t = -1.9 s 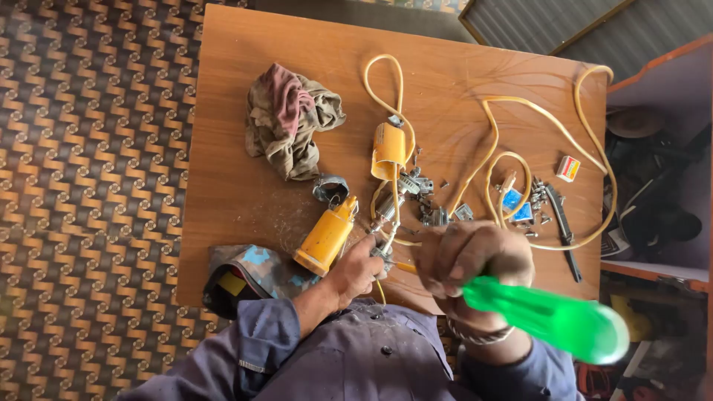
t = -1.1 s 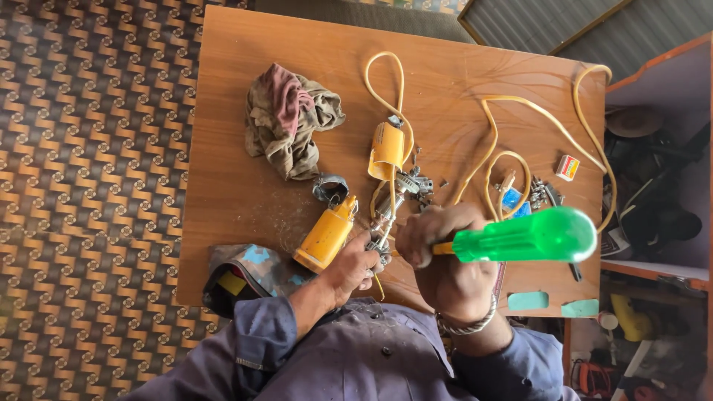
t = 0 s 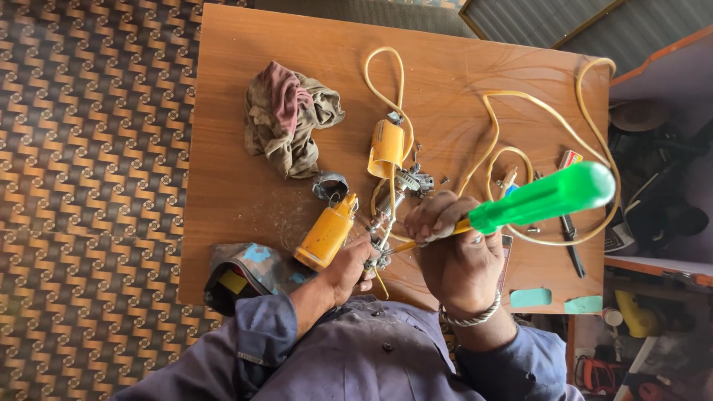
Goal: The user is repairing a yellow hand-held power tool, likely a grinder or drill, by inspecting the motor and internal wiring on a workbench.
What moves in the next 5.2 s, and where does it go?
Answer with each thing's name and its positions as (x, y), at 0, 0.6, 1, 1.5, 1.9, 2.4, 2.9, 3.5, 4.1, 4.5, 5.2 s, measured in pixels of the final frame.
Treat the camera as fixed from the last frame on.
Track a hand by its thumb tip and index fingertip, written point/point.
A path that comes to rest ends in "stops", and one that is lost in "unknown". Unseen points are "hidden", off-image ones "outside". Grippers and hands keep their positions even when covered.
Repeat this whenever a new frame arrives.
green-handled screwdriver: (490, 216) (498, 213) (491, 201) (556, 213) (477, 180) (469, 179) (492, 185) stops
grey switch assembly with wires: (378, 260) (377, 259) (377, 260) (378, 259) (378, 259) (376, 258) (380, 256) (379, 248) (372, 251) (373, 247) (369, 246)
left hand: (375, 255)/(380, 252) (375, 255)/(378, 252) (376, 254)/(379, 252) (379, 252)/(383, 251) (378, 256)/(381, 253) (380, 253)/(385, 249) (376, 243)/(383, 240) (379, 260)/(383, 236) (368, 248)/(378, 238) (366, 247)/(376, 235) (357, 253)/(377, 231)
right hand: (477, 236)/(441, 235) (487, 230)/(451, 230) (476, 228)/(463, 218) (551, 233)/(512, 227) (485, 178)/(480, 168) (467, 187)/(462, 176) (392, 250)/(406, 258) (395, 259)/(403, 255) (402, 253)/(408, 248) (401, 251)/(408, 249) (400, 256)/(399, 241)

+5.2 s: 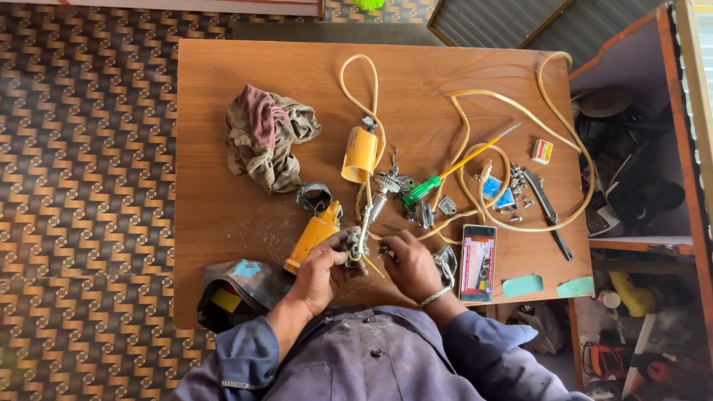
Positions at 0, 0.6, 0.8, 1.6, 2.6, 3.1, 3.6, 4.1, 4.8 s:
yellow motor housing: (314, 237) (314, 237) (314, 237) (324, 237) (353, 290) (358, 292) (358, 294) (358, 297) (354, 304)
grey switch assembly with wires: (353, 246) (358, 259) (368, 272) (376, 245) (395, 206) (393, 217) (386, 221) (381, 227) (378, 235)
left hand: (342, 254)/(360, 232) (359, 272)/(361, 254) (356, 271)/(371, 257) (334, 250)/(313, 223) (354, 295)/(365, 251) (359, 298)/(374, 252) (358, 297)/(372, 256) (362, 295)/(372, 264) (360, 302)/(367, 276)
right hand: (385, 254)/(382, 240) (388, 235)/(387, 226) (379, 221)/(377, 211) (377, 257)/(374, 231) (412, 208)/(405, 187) (407, 217)/(399, 197) (394, 226)/(385, 208) (387, 234)/(377, 213) (389, 239)/(379, 227)

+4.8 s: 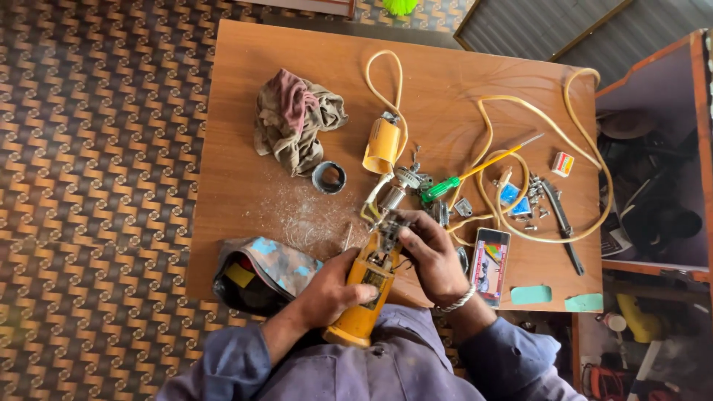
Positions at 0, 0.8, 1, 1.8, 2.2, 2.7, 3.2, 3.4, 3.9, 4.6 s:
grey switch assembly with wires: (391, 228) (388, 225) (391, 225) (373, 213) (381, 212) (387, 213) (391, 206) (390, 205) (374, 210) (374, 207)
left hand: (369, 291)/(377, 268) (367, 290)/(374, 261) (370, 288)/(377, 262) (375, 235)/(376, 211) (383, 240)/(379, 199) (386, 242)/(388, 201) (391, 238)/(373, 210) (389, 237)/(374, 210) (379, 231)/(364, 210) (372, 230)/(363, 208)
right hand: (402, 232)/(393, 221) (387, 242)/(384, 212) (388, 244)/(389, 210) (392, 226)/(392, 196) (406, 181)/(396, 165) (409, 174)/(408, 169) (412, 187)/(405, 171) (418, 187)/(411, 172) (386, 231)/(382, 203) (382, 227)/(381, 218)

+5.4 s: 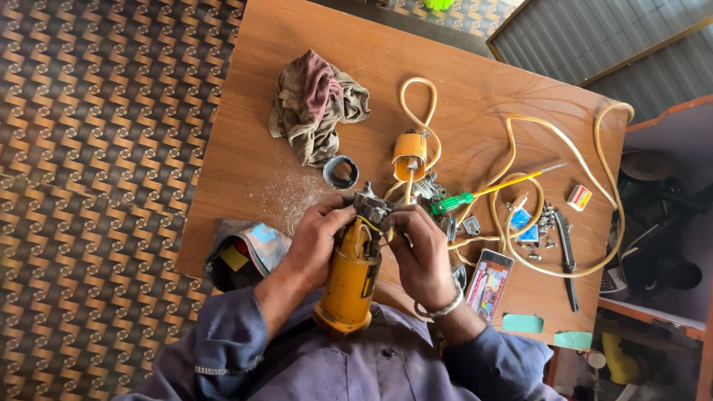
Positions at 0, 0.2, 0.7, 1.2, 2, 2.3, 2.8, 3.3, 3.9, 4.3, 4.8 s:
grey switch assembly with wires: (371, 208) (368, 213) (361, 212) (363, 211) (361, 212) (362, 213) (362, 218) (364, 220) (369, 221) stops
left hand: (352, 208)/(367, 202) (353, 219)/(358, 208) (349, 220)/(361, 202) (353, 222)/(362, 199) (348, 219)/(352, 196) (348, 225)/(351, 200) (348, 227)/(355, 203) (348, 230)/(354, 205) (348, 232)/(359, 201) (348, 235)/(362, 202) (352, 218)/(362, 206)
right hand: (388, 231)/(389, 223) (386, 228)/(383, 225) (378, 231)/(378, 221) (374, 224)/(382, 228) (364, 227)/(377, 231) (366, 226)/(383, 238) (366, 235)/(377, 243) (365, 244)/(381, 248) (369, 277)/(364, 257) stops

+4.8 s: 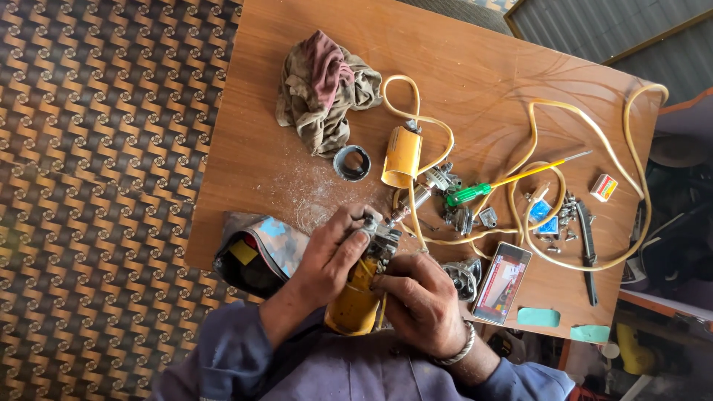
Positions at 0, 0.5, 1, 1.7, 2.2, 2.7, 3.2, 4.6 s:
grey switch assembly with wires: (381, 238) (381, 235) (381, 231) (378, 228) (378, 229) (372, 228) (376, 225) (369, 220)
left hand: (364, 231)/(374, 216) (363, 228)/(372, 217) (365, 226)/(373, 211) (360, 244)/(372, 207) (363, 244)/(373, 213) (360, 243)/(370, 214) (360, 231)/(369, 208) (354, 232)/(362, 206)
right hand: (386, 295)/(377, 281) (396, 265)/(393, 253) (385, 270)/(376, 252) (391, 264)/(378, 245) (388, 267)/(380, 257) (392, 266)/(378, 252) (387, 262)/(381, 250) (442, 250)/(439, 212)

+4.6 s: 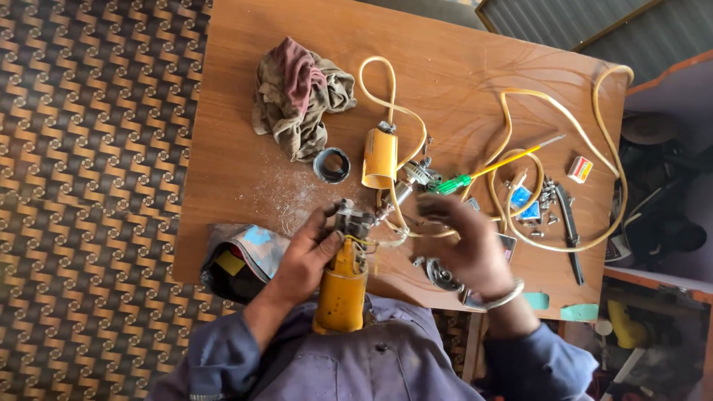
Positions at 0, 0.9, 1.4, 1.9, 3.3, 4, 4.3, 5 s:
yellow motor housing: (343, 287) (326, 275) (324, 283) (343, 293) (352, 312) (346, 310) stops
grey switch assembly with wires: (353, 221) (304, 208) (304, 205) (351, 213) (377, 235) (373, 228) (376, 229) (384, 223)
black and yellow screwdriver: hidden (346, 251) (352, 233) (488, 243) (471, 294) (465, 261) (464, 250) (464, 233)
left hand: (339, 234)/(345, 207) (290, 219)/(294, 196) (288, 215)/(299, 193) (336, 226)/(338, 194) (360, 242)/(365, 211) (357, 234)/(359, 204) (362, 235)/(362, 208) (373, 236)/(374, 208)
right hand: (425, 244)/(419, 207) (407, 260)/(406, 256) (354, 262)/(335, 248) (471, 255)/(482, 227) (416, 277)/(447, 266) (407, 267)/(429, 247) (410, 257)/(431, 235) (414, 251)/(434, 221)

